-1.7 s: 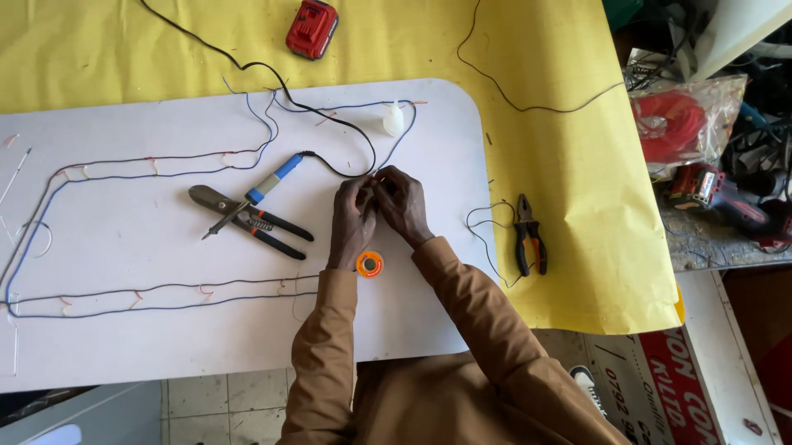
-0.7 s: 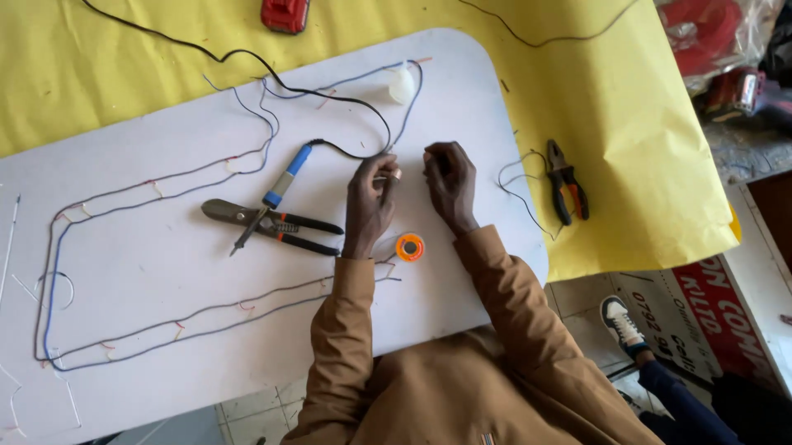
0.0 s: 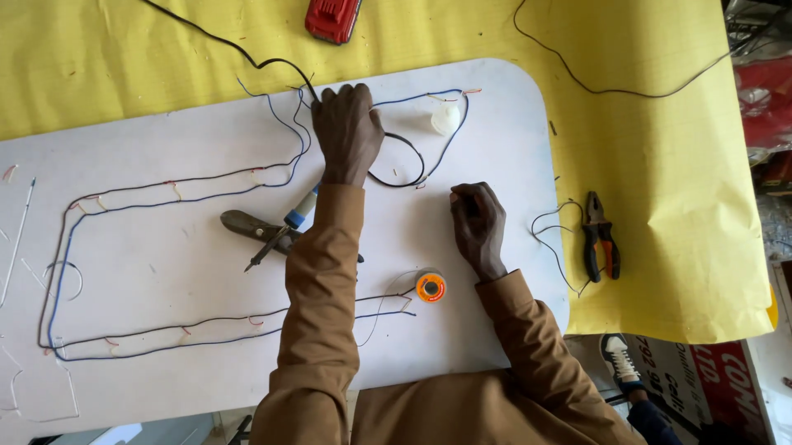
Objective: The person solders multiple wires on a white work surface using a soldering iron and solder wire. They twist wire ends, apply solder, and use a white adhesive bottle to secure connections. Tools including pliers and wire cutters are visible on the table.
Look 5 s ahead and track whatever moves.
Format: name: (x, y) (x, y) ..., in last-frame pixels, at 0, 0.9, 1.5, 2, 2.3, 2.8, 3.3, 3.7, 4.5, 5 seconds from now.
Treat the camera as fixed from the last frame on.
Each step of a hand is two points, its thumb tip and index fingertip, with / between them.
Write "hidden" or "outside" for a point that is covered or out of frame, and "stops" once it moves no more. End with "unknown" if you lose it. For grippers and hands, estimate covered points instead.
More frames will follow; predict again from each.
short blue wire with red leads: (460, 91) (460, 91) (460, 91) (464, 94) (463, 97) (463, 96) (463, 94) (462, 98) (462, 114) (462, 114)
left hand: (373, 114)/(369, 109) (362, 105)/(365, 99) (370, 105)/(381, 99) (420, 100)/(438, 88) (449, 113)/(454, 108) (448, 98)/(444, 86) (447, 91)/(453, 80) (445, 94)/(443, 79) (362, 226)/(367, 196) (361, 289)/(359, 273)
right hand: (455, 194)/(455, 192) (458, 198)/(456, 197) (456, 198)/(454, 196) (489, 150)/(479, 140) (467, 108)/(469, 97) (481, 103)/(483, 95) (478, 86)/(479, 88) (478, 88)/(479, 90) (472, 180)/(471, 162) (407, 319)/(409, 280)

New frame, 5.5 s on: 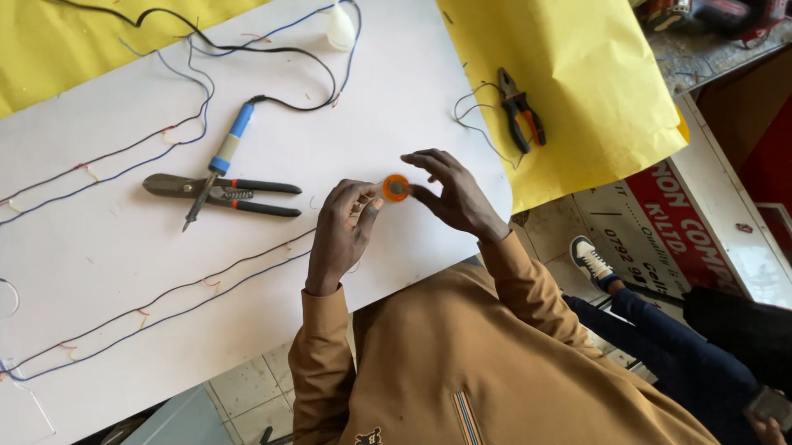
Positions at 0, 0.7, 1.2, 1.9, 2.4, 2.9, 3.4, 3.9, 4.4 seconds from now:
blue soldering iron: (220, 163) (220, 163) (220, 163) (220, 163) (226, 162) (336, 84) (371, 133) (341, 143) (336, 145)
short thin black wire: (465, 125) (458, 129) (456, 173) (368, 209) (383, 236) (396, 206) (386, 205) stops
left hand: (382, 201)/(379, 192) (462, 125)/(463, 109) (448, 120)/(451, 118) (282, 219)/(277, 204) (313, 243)/(315, 239) (301, 215)/(306, 217) (278, 216)/(273, 209) (280, 216)/(272, 202) (279, 215)/(269, 201)
right hand: (406, 191)/(405, 161) (479, 114)/(476, 102) (451, 133)/(451, 136) (275, 161)/(278, 163) (218, 132)/(227, 149) (360, 61)/(348, 58) (391, 107)/(382, 100) (352, 121)/(351, 118) (347, 123)/(349, 118)

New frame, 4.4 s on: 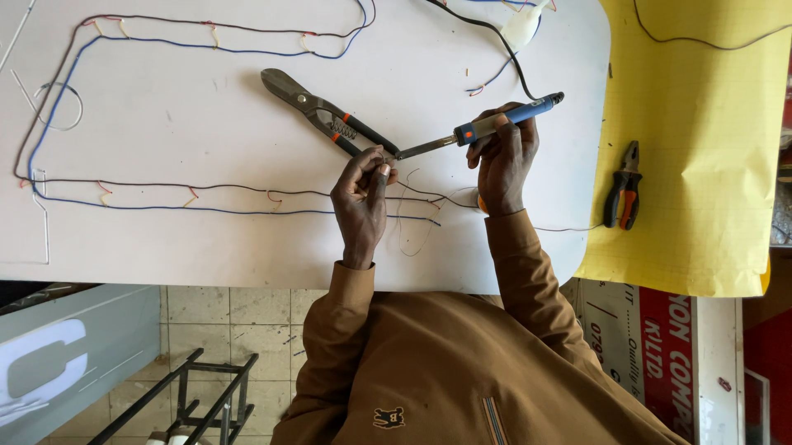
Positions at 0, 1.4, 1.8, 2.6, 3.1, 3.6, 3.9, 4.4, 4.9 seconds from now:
blue soldering iron: (473, 131) (483, 129) (480, 131) (492, 128) (356, 86) (348, 90) stops
short thin black wire: (463, 204) (466, 202) (468, 201) (467, 202) (437, 201) (458, 205) (481, 199) (493, 189) (509, 186)
left hand: (382, 166)/(381, 148) (394, 166)/(385, 147) (393, 163)/(386, 147) (393, 162)/(364, 145) (385, 184)/(373, 175) (426, 169)/(417, 152) (455, 166)/(455, 156) (477, 164)/(479, 165) (496, 162)/(498, 163)
right hand: (500, 117)/(499, 113) (515, 114)/(507, 119) (513, 114)/(505, 120) (525, 109)/(517, 120) (372, 63)/(371, 77) (445, 146)/(426, 150) (472, 154)/(466, 154) (489, 159)/(489, 163) (507, 163)/(503, 160)

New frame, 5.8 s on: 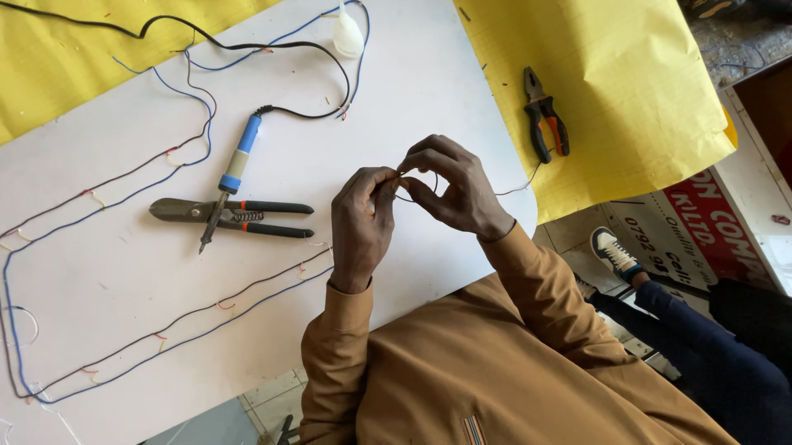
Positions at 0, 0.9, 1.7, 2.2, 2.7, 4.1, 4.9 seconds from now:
short thin black wire: (436, 185) (350, 138) (375, 150) (374, 153) (373, 156) (390, 137) (434, 135)
left hand: (390, 177)/(397, 181) (326, 130)/(319, 124) (348, 117)/(345, 118) (348, 116)/(346, 117) (349, 114)/(348, 117) (344, 128)/(336, 113) (335, 123)/(332, 122)
right hand: (400, 179)/(399, 172) (345, 118)/(336, 97) (360, 113)/(355, 109) (363, 110)/(362, 110) (359, 113)/(360, 111) (383, 98)/(383, 80) (357, 111)/(354, 101)

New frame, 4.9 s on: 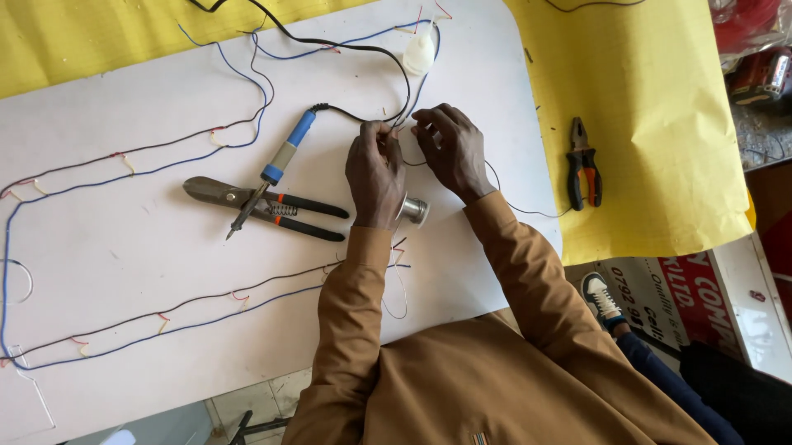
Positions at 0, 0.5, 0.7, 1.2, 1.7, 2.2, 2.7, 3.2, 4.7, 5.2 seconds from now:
short thin black wire: (488, 166) (419, 158) (421, 159) (423, 164) (449, 161) (417, 165) (412, 165) (462, 160) (417, 170) (427, 170)
right hand: (414, 126)/(414, 117) (411, 122)/(409, 124) (411, 122)/(411, 130) (412, 119)/(416, 131) (416, 124)/(410, 131) (411, 133)/(407, 129) (407, 131)/(414, 138) (400, 131)/(411, 142) (415, 137)/(404, 120) (413, 115)/(418, 118)

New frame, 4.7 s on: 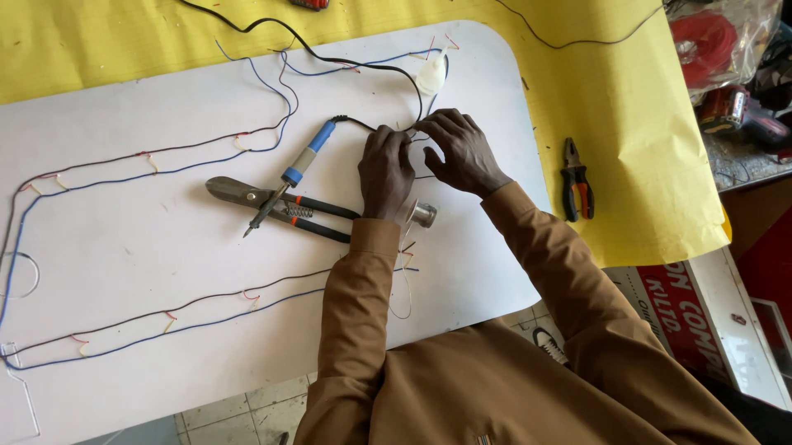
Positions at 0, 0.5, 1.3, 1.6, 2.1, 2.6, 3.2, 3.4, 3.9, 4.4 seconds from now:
short thin black wire: (427, 177) (435, 178) (430, 177) (461, 173) (429, 177) (424, 175) (421, 177) stops
right hand: (427, 146)/(417, 130) (424, 128)/(428, 131) (417, 143)/(418, 145) (428, 150)/(423, 141) (423, 136)/(419, 140) (414, 145)/(417, 147) (420, 139)/(422, 135) (416, 140)/(421, 132) (418, 148)/(414, 149) (420, 146)/(412, 144)

